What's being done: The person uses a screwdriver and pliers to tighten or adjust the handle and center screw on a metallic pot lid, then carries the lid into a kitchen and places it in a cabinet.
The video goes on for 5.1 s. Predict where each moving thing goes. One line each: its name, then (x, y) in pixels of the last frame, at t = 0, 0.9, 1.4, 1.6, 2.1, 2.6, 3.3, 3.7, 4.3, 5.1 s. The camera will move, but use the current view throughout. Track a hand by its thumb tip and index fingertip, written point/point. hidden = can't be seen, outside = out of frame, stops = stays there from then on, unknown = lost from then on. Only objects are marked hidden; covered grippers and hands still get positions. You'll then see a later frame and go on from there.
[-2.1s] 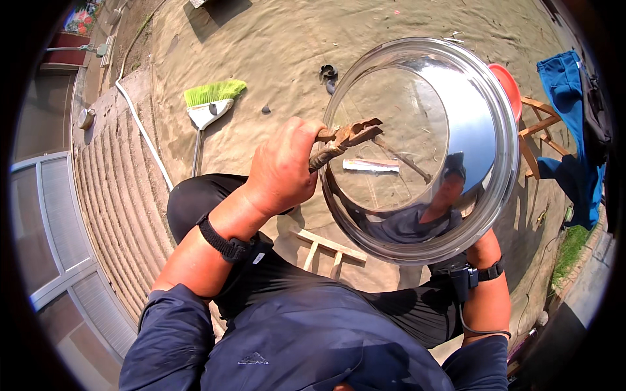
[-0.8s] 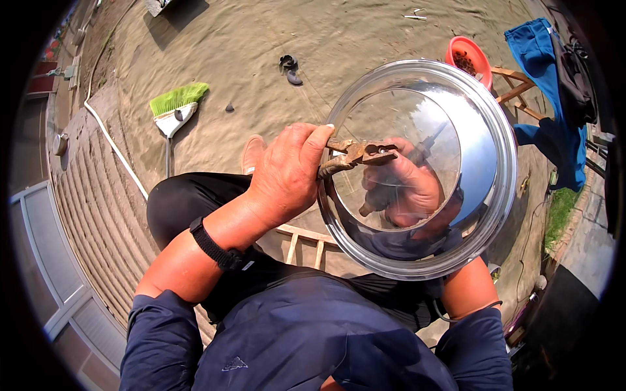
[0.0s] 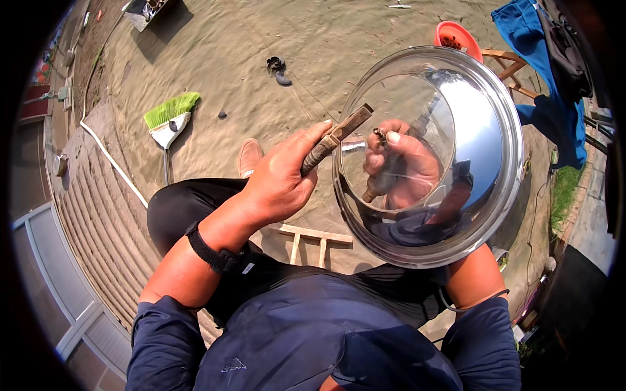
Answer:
steel and glass pot lid: (426, 156) (415, 156) (418, 155) (427, 156) (405, 94) (369, 84) (376, 99) (435, 111) (327, 126) (279, 78)
rusty pliers: (335, 138) (329, 103) (302, 127) (309, 132) (304, 127) (262, 113) (264, 106) (304, 178) hidden hidden
screwdriver with dark handle: (403, 152) (388, 155) (396, 152) (400, 152) (450, 116) (489, 87) (501, 94) (498, 83) (321, 147) (411, 122)
left hand: (309, 165)/(329, 123) (340, 144)/(338, 119) (329, 147)/(322, 140) (334, 159)/(329, 149) (337, 156)/(341, 146) (303, 133)/(303, 134) (286, 131)/(276, 122) (297, 195)/(288, 181) (290, 115)/(314, 124) (242, 119)/(243, 102)
right hand: (391, 134)/(380, 130) (365, 148)/(362, 146) (382, 138)/(371, 134) (385, 138)/(375, 135) (392, 129)/(385, 117) (459, 95)/(419, 79) (465, 97)/(456, 91) (462, 104)/(457, 90) (351, 170)/(346, 151) (402, 125)/(401, 122)

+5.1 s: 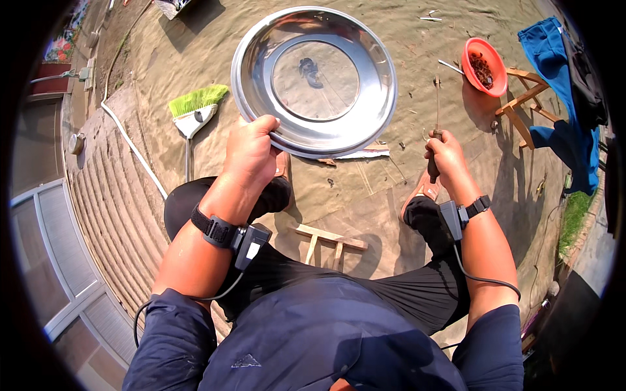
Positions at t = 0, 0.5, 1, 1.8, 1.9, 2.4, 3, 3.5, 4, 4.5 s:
steel and glass pot lid: (314, 82) (307, 86) (367, 88) hidden hidden hidden hidden hidden hidden hidden
left hand: (275, 119)/(276, 102) (265, 118)/(262, 102) (315, 112)/(318, 100) unknown
right hand: (427, 138)/(425, 135) (355, 164)/(356, 163) (419, 96)/(397, 97) unknown

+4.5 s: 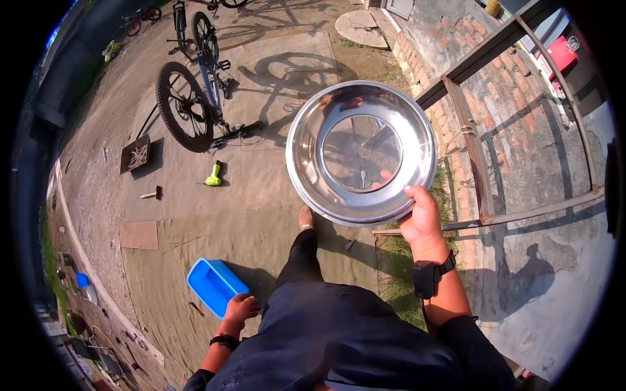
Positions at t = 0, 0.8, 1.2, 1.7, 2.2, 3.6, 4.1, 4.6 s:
steel and glass pot lid: (361, 153) (353, 8) outside outside outside (478, 30) (496, 43) (514, 58)
left hand: (252, 301)/(251, 298) (255, 89)/(253, 96) (270, 33)/(268, 39) outside outside outside (443, 12)/(441, 14) (468, 27)/(466, 29)
right hand: (409, 190)/(395, 171) (372, 14)/(368, 15) (370, 1)/(371, 4) outside outside (466, 27)/(472, 27) (491, 42)/(493, 45) (515, 60)/(515, 62)

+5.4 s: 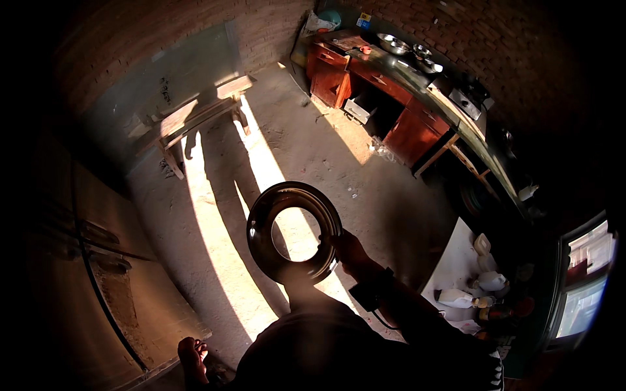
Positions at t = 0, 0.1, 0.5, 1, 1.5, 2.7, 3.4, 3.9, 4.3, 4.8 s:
steel and glass pot lid: (294, 233) (282, 213) (242, 171) (220, 155) (204, 141) (155, 174) (174, 193) (202, 200) (200, 212) (206, 225)
steel cabinet door: (59, 303) (59, 303) (59, 303) (63, 314) (67, 324) (118, 279) (209, 311) (230, 304) (238, 311) (239, 312)
left hand: (192, 338)/(192, 342) (183, 331)/(183, 334) (144, 300)/(146, 301) (107, 268)/(110, 271) (104, 286)/(108, 297) (140, 251)/(141, 258) (258, 290)/(259, 293) (268, 253)/(274, 257) (264, 244)/(273, 247) (238, 218)/(238, 221)
right hand: (325, 238)/(324, 237) (311, 216)/(310, 218) (269, 175)/(267, 173) (240, 153)/(242, 158) (224, 128)/(223, 131) (160, 146)/(159, 152) (165, 169)/(165, 173) (189, 180)/(191, 183) (183, 193)/(186, 197) (183, 206)/(190, 208)

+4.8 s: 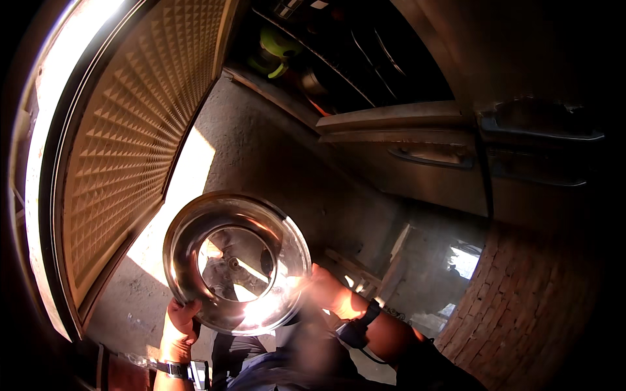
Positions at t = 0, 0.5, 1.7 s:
steel and glass pot lid: (238, 263) (214, 253) (232, 257)
left hand: (195, 300)/(197, 289) (197, 294)/(199, 285) (220, 299)/(220, 289)
right hand: (288, 282)/(278, 273) (426, 61)/(417, 57) (421, 63)/(426, 59)

